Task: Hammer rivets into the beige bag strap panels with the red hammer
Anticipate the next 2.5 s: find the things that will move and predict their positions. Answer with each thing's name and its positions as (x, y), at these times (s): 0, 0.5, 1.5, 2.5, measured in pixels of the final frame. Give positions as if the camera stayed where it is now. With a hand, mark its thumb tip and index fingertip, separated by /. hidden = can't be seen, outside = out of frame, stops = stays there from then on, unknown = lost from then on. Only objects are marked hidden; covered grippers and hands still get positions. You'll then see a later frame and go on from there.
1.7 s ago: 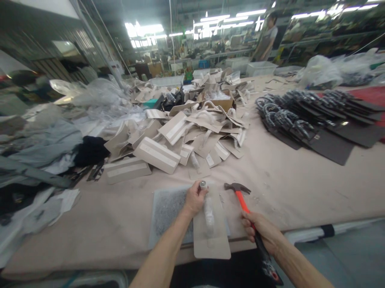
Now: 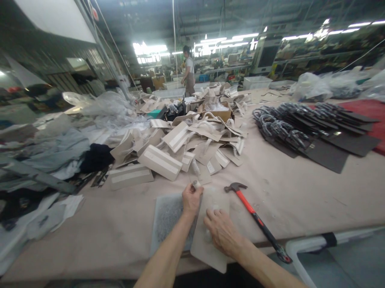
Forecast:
red and black claw hammer: (256, 217) (256, 217) (252, 213) (270, 201)
beige bag panel with strap handle: (211, 228) (215, 234) (215, 237) (215, 237)
metal rivet setting punch: (196, 186) (199, 192) (204, 199) (207, 204)
left hand: (202, 186)/(199, 185) (207, 195)/(205, 191) (208, 203)/(208, 199) (209, 208)/(211, 203)
right hand: (213, 229)/(205, 223) (207, 219)/(209, 209) (252, 214)/(254, 216) (253, 209)/(254, 216)

